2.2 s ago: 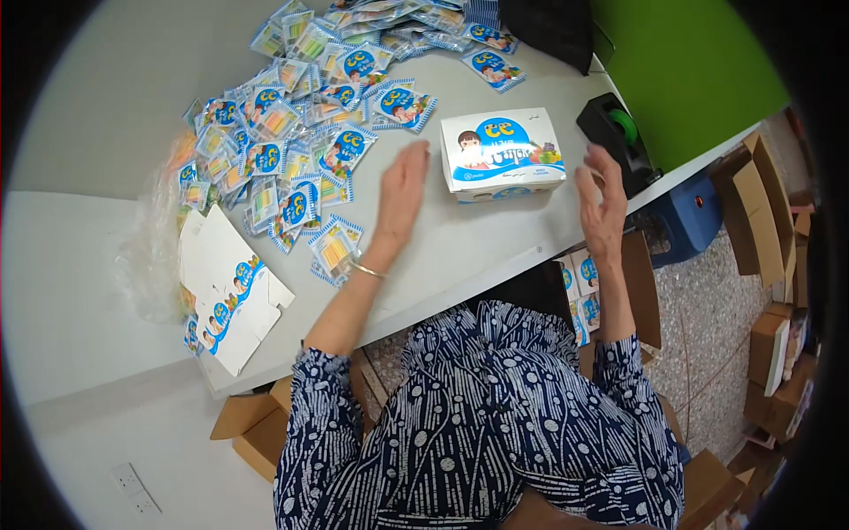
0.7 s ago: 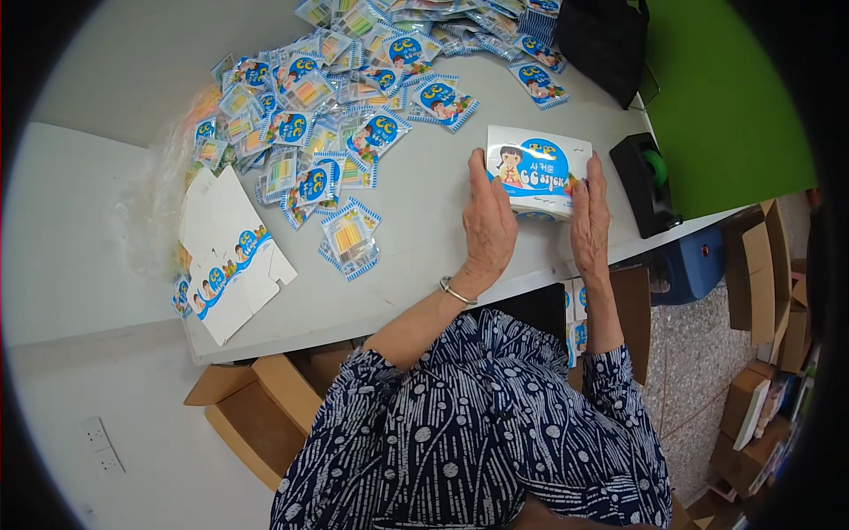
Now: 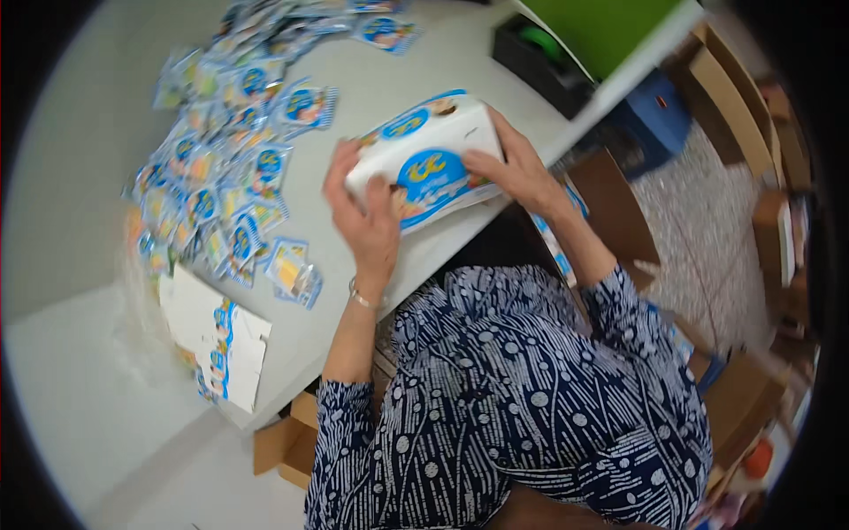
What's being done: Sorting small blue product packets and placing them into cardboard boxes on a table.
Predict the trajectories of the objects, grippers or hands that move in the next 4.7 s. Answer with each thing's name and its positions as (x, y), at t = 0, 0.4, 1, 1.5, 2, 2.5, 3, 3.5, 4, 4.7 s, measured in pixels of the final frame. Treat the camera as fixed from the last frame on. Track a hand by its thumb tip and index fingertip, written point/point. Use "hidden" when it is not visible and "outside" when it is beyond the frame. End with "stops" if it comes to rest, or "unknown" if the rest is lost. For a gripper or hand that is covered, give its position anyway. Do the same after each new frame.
closed white and blue product box: (424, 162) (427, 186) (611, 244) (581, 239) (580, 241) (584, 236) (584, 239) (589, 240) (586, 238) hidden
small blue-edged clear candy packet: (292, 272) (292, 272) (292, 272) (292, 272) (292, 272) (292, 272) (292, 272) (292, 272) (292, 272) (263, 216)
left hand: (377, 166)/(368, 155) (396, 218)/(367, 197) (430, 234)/(418, 197) (440, 241)/(429, 203) (436, 234)/(432, 196) (437, 228)/(435, 194) (436, 230)/(439, 205) (436, 232)/(441, 213) (455, 242)/(455, 214) (285, 231)/(256, 219)
right hand: (463, 144)/(474, 99) (459, 190)/(431, 132) (616, 260)/(632, 222) (580, 253)/(598, 228) (591, 248)/(603, 233) (588, 241)/(593, 231) (593, 264)/(602, 247) (570, 249)/(575, 237) (578, 234)/(577, 221) (404, 268)/(384, 245)

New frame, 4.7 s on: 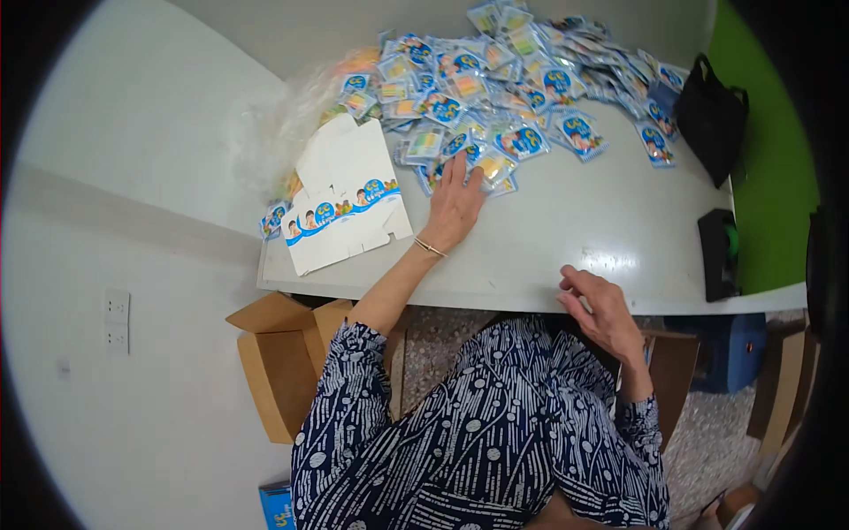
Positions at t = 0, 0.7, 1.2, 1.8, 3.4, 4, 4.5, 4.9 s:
white and blue folding carton: (345, 196) (344, 193) (387, 206) (388, 206) (571, 215) (593, 195) (572, 206) (578, 204)
left hand: (485, 193)/(478, 163) (347, 242)/(306, 215) (363, 248)/(338, 220) (313, 206)/(302, 185) (516, 281)/(533, 262) (581, 239)/(612, 199) (586, 268)/(581, 225) (585, 266)/(587, 220)
right hand: (563, 299)/(566, 273) (578, 265)/(572, 257) (584, 263)/(579, 247) (466, 259)/(481, 199) (651, 211)/(648, 192) (642, 216)/(641, 213) (660, 211)/(632, 197) (607, 201)/(626, 186)

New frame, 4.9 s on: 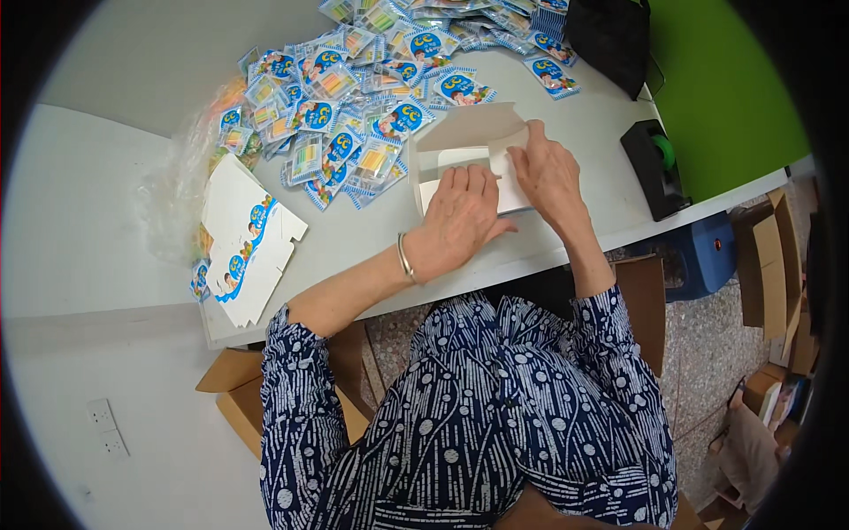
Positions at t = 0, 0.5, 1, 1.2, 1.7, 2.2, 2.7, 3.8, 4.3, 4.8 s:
white and blue folding carton: (475, 166) (466, 176) (474, 196) (474, 198) (475, 202) (508, 5) (510, 57) stops
white and blue folding carton: (248, 240) (248, 240) (248, 240) (248, 240) (248, 240) (248, 240) (244, 235) (427, 218) (434, 184) (463, 177)
left hand: (506, 225)/(491, 178) (438, 158)/(419, 130) (447, 185)/(446, 149) (462, 178)/(462, 153) (453, 171)/(457, 145) (391, 217)/(388, 200) (294, 253)/(263, 231) (402, 215)/(417, 207) (424, 174)/(427, 152) (456, 204)/(442, 185)
right hand: (509, 150)/(526, 129) (497, 159)/(517, 133) (498, 251)/(515, 134) (502, 250)/(515, 137) (511, 248)/(517, 137) (523, 62)/(553, 3) (492, 186)/(496, 143) (454, 159)/(423, 127) (463, 178)/(456, 168) (513, 134)/(505, 152)

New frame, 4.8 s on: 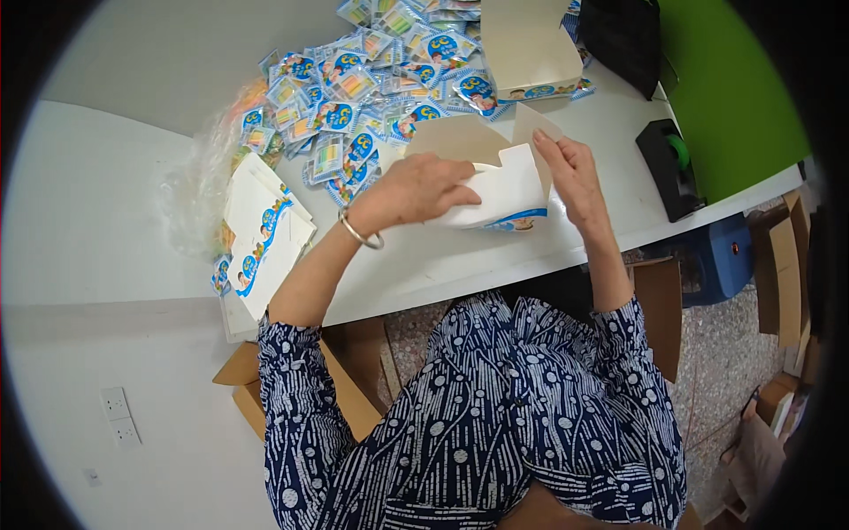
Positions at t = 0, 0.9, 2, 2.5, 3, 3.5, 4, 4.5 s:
white and blue folding carton: (484, 175) (468, 184) (464, 192) (476, 202) (482, 201) (592, 159) (565, 118) (564, 114)
white and blue folding carton: (265, 232) (265, 232) (265, 232) (265, 232) (265, 232) (265, 232) (265, 224) (268, 205)
left hand: (478, 201)/(465, 183) (507, 234)/(509, 201) (444, 194)/(422, 163) (458, 202)/(450, 175) (458, 189)/(454, 160) (553, 214)/(589, 164) (307, 263)/(275, 227) (261, 241)/(263, 222)
right hand: (533, 135)/(526, 153) (519, 146)/(505, 153) (512, 156)/(525, 171) (523, 158)/(529, 166) (507, 248)/(527, 159) (579, 225)/(611, 182) (585, 172)/(603, 153) (520, 206)/(546, 158)

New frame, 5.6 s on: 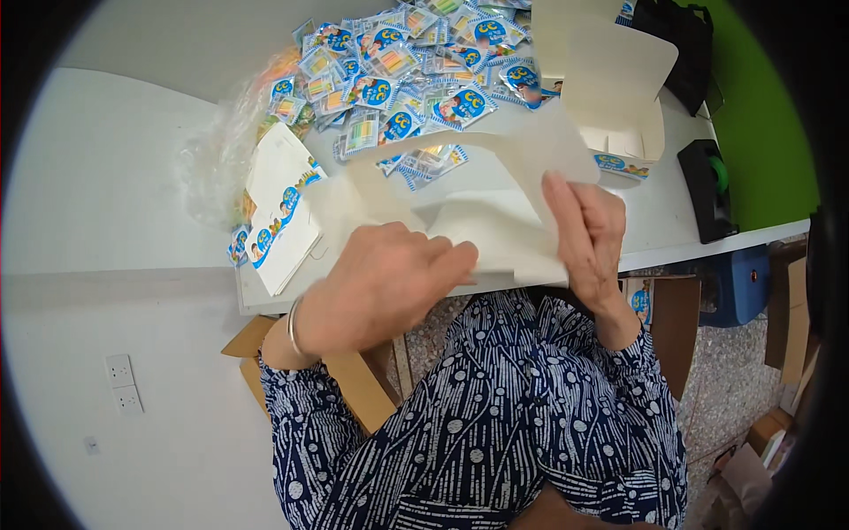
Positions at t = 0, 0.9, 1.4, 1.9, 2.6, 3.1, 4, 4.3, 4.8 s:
white and blue folding carton: (458, 205) (477, 178) (480, 188) (484, 191) (489, 203) (486, 205) (222, 100) (220, 149) (254, 196)
white and blue folding carton: (281, 209) (281, 209) (281, 209) (281, 209) (281, 209) (281, 209) (287, 193) (271, 195) (464, 223)
left hand: (443, 269)/(457, 240) (503, 237)/(522, 200) (419, 187)/(407, 153) (457, 192)/(429, 146) (471, 190)/(471, 152) (474, 206)/(468, 155) (310, 252)/(288, 221) (268, 231)/(267, 217) (414, 206)/(433, 195)
right hand: (545, 183)/(541, 185) (534, 160)/(529, 141) (526, 162)/(537, 156) (524, 168)/(543, 170) (507, 263)/(538, 150) (510, 254)/(530, 153) (503, 248)/(510, 189) (504, 248)/(510, 190) (490, 231)/(479, 173)

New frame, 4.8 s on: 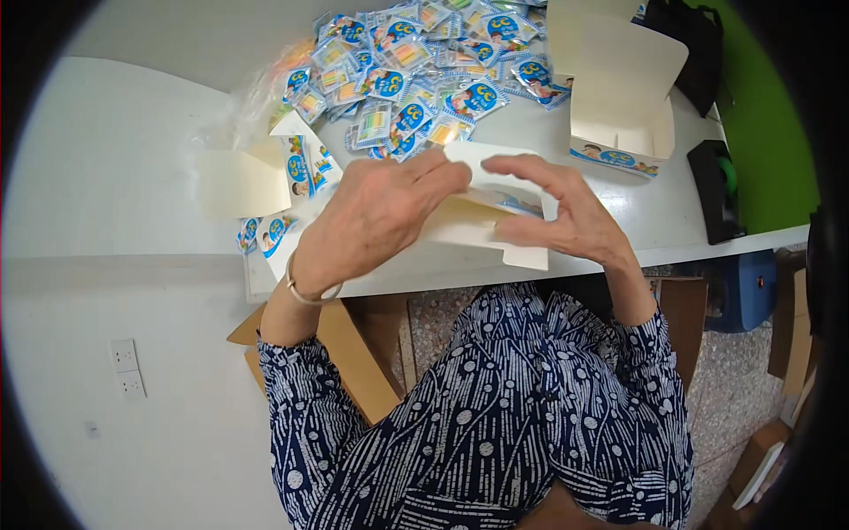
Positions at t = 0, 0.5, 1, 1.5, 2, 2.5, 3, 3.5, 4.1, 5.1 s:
white and blue folding carton: (480, 205) (438, 191) (486, 170) (472, 173) (475, 183) (473, 183) (481, 193) (487, 190) (510, 169) (441, 84)
left hand: (430, 191)/(449, 180) (446, 246)/(457, 208) (488, 207)/(491, 178) (507, 231)/(516, 181) (498, 251)/(512, 215) (448, 179)/(424, 141) (442, 184)/(443, 150) (470, 181)/(463, 145) (513, 242)/(540, 190) (432, 172)/(408, 114)
right hand: (504, 218)/(494, 162) (498, 189)/(491, 167) (536, 153)/(545, 179) (541, 155)/(538, 148) (516, 153)/(528, 135) (508, 172)/(528, 139) (504, 246)/(532, 148) (507, 242)/(532, 149) (553, 254)/(577, 193) (490, 160)/(527, 105)

